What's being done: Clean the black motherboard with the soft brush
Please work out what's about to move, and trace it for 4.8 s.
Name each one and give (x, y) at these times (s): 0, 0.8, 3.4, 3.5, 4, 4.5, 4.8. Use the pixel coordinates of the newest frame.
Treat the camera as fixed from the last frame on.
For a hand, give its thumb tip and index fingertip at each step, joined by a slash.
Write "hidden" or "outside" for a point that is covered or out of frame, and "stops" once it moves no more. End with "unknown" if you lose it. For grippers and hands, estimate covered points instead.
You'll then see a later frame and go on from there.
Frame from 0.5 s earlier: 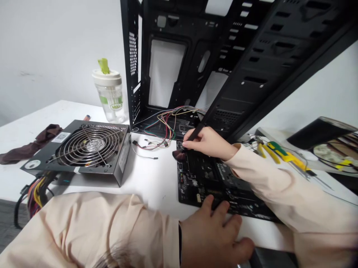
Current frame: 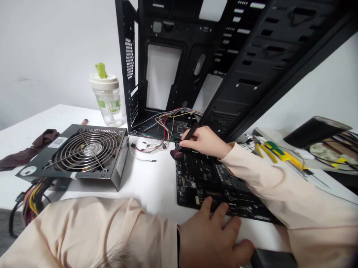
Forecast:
black-handled soft brush: (189, 136) (201, 131) (300, 154) (292, 154) (288, 154) (284, 175) (298, 176)
left hand: (247, 253)/(247, 238) (247, 252)/(248, 237) (231, 245)/(247, 240) (234, 246)/(251, 243) (241, 248)/(251, 240) stops
right hand: (180, 143)/(182, 144) (195, 137)/(195, 137) (283, 151)/(285, 155) (279, 152)/(279, 155) (275, 152)/(277, 154) (269, 173)/(269, 173) (277, 172)/(279, 172)

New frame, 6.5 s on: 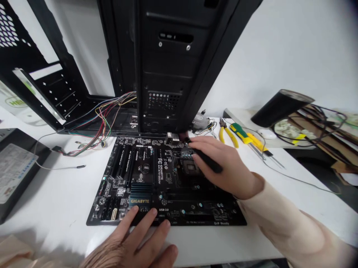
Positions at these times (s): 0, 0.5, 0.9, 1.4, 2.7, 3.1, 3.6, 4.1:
black-handled soft brush: (200, 153) (210, 146) (221, 144) (234, 139) (256, 142) (216, 198) (226, 216) (219, 213)
left hand: (157, 261)/(175, 248) (161, 263)/(176, 248) (162, 262)/(176, 249) (163, 264)/(177, 248) outside/(177, 251) (161, 261)/(172, 250) (158, 262)/(168, 244) (158, 259)/(168, 245)
right hand: (196, 152)/(189, 148) (204, 147)/(199, 145) (213, 145)/(207, 141) (227, 139)/(224, 137) (244, 140)/(240, 138) (199, 192)/(197, 195) (204, 211)/(202, 224) (204, 214)/(202, 223)

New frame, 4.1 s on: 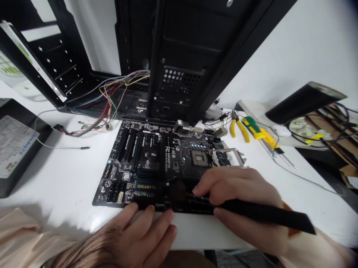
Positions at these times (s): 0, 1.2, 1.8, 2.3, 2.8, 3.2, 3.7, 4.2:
black-handled soft brush: (238, 207) (282, 195) (275, 182) (270, 172) (235, 182) (233, 182) (247, 172) (234, 166)
right hand: (219, 206)/(218, 215) (256, 196)/(252, 207) unknown

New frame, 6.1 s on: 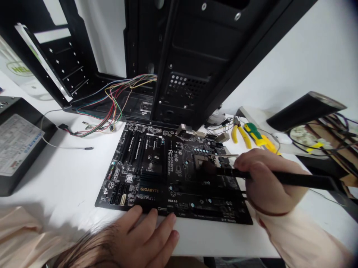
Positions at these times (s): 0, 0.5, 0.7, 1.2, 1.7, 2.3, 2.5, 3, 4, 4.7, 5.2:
black-handled soft brush: hidden hidden (249, 184) (269, 180) (275, 171) (234, 167) (245, 179) (234, 169) (220, 177) (224, 193) (228, 187)

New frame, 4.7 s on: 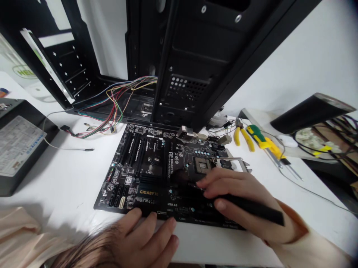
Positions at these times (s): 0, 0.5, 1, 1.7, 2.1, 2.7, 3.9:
black-handled soft brush: (225, 198) (229, 191) (229, 192) (218, 191) (225, 194) (230, 185) (277, 197)
right hand: (211, 198)/(204, 199) (213, 187)/(211, 194) (214, 190)/(211, 193) (211, 195)/(201, 191) (213, 195)/(205, 195) (213, 183)/(208, 185) (237, 188)/(248, 208)

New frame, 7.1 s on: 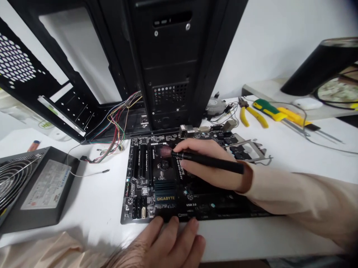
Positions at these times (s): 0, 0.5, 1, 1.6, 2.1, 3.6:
black-handled soft brush: (200, 159) (203, 159) (200, 160) (193, 159) (197, 165) (202, 158)
right hand: (181, 162)/(175, 158) (180, 161)/(178, 165) (180, 165)/(176, 168) (180, 161)/(174, 163) (179, 166)/(176, 172) (184, 155)/(179, 154)

